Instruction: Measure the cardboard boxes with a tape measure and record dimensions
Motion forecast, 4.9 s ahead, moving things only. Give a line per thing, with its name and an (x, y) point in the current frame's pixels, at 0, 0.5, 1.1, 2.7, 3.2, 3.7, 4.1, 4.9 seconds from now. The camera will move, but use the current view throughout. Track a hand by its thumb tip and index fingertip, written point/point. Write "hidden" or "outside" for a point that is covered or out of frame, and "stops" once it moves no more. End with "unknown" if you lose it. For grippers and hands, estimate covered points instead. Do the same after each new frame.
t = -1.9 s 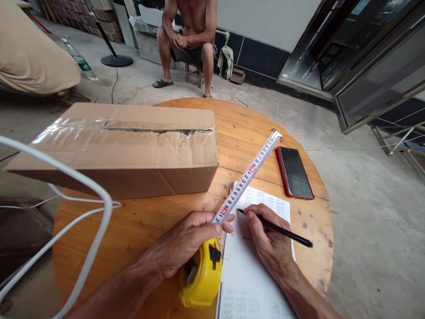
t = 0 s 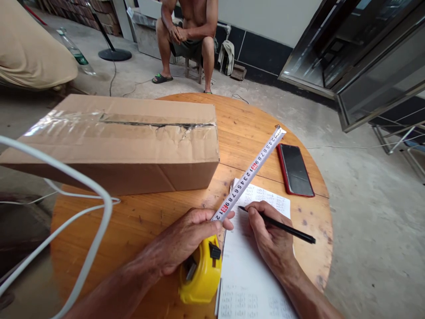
yellow tape measure: (202, 268) (202, 268) (201, 268) hidden hidden hidden outside outside
black pen: (277, 223) (276, 225) (289, 225) (255, 224) stops
right hand: (252, 209)/(246, 215) (252, 209)/(246, 215) (261, 205)/(256, 203) unknown

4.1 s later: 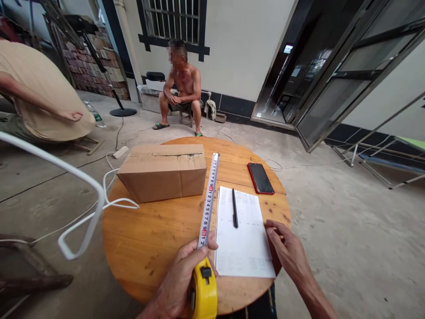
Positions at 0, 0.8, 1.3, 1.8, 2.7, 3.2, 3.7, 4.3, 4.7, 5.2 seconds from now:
yellow tape measure: (205, 285) (201, 281) (204, 278) (203, 275) (201, 269) (207, 244) (202, 240) stops
black pen: (234, 207) (234, 207) (231, 204) (244, 201) (244, 200) (245, 203) (254, 197) (245, 209) (236, 184) (236, 184)
left hand: (210, 243)/(215, 248) (209, 247)/(213, 253) (211, 246)/(216, 250) (212, 245)/(215, 249) (209, 238)/(215, 242) (217, 217)/(220, 219) (215, 215)/(219, 218) (214, 216)/(219, 218) (212, 216)/(218, 216) (211, 219)/(217, 215)
right hand: (269, 228)/(266, 223) (253, 218)/(250, 219) (236, 212)/(238, 217) (247, 205)/(251, 213) (231, 256)/(225, 247) (257, 215)/(244, 209) (259, 203)/(250, 200) (251, 217)/(238, 206) (241, 188)/(230, 184) (247, 185)/(232, 179)

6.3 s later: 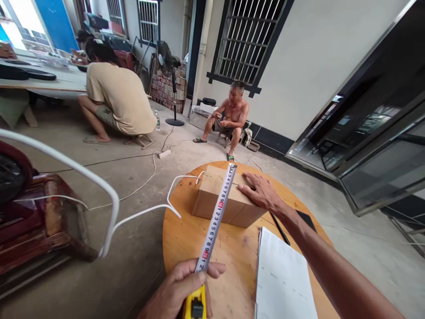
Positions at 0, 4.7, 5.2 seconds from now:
brown cardboard box: (231, 197) (234, 215) (235, 212)
right hand: (239, 185)/(242, 174) (261, 199)/(247, 197) (268, 190)/(253, 198)

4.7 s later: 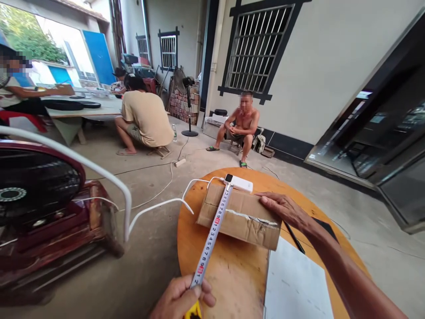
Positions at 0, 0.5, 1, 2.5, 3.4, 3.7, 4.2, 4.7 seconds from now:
yellow tape measure: hidden hidden hidden outside outside outside outside (278, 292)
black pen: (294, 237) (294, 237) (294, 237) (294, 237) (302, 223) (346, 283) (403, 315) (351, 287)
brown cardboard box: (239, 215) (239, 213) (239, 222) (235, 209) (232, 194) stops
right hand: (263, 199)/(252, 199) (269, 191)/(258, 200) (272, 204)/(257, 207) (255, 226)/(252, 215) (303, 228)/(303, 227) (351, 279)/(337, 270) (389, 312)/(374, 296) (321, 268)/(316, 267)

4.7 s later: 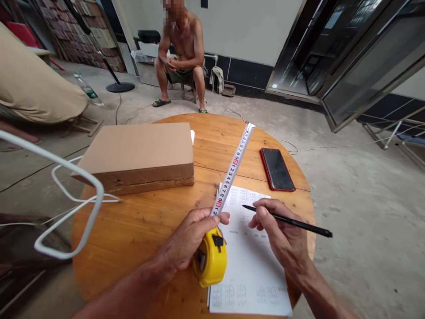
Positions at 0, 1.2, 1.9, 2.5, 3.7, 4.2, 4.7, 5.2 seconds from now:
black pen: (288, 220) (264, 215) (262, 217) (260, 218) (264, 216) stops
right hand: (259, 210)/(254, 210) (241, 207)/(238, 211) (239, 209)/(235, 212) (237, 207)/(233, 211) (241, 207)/(238, 211) stops

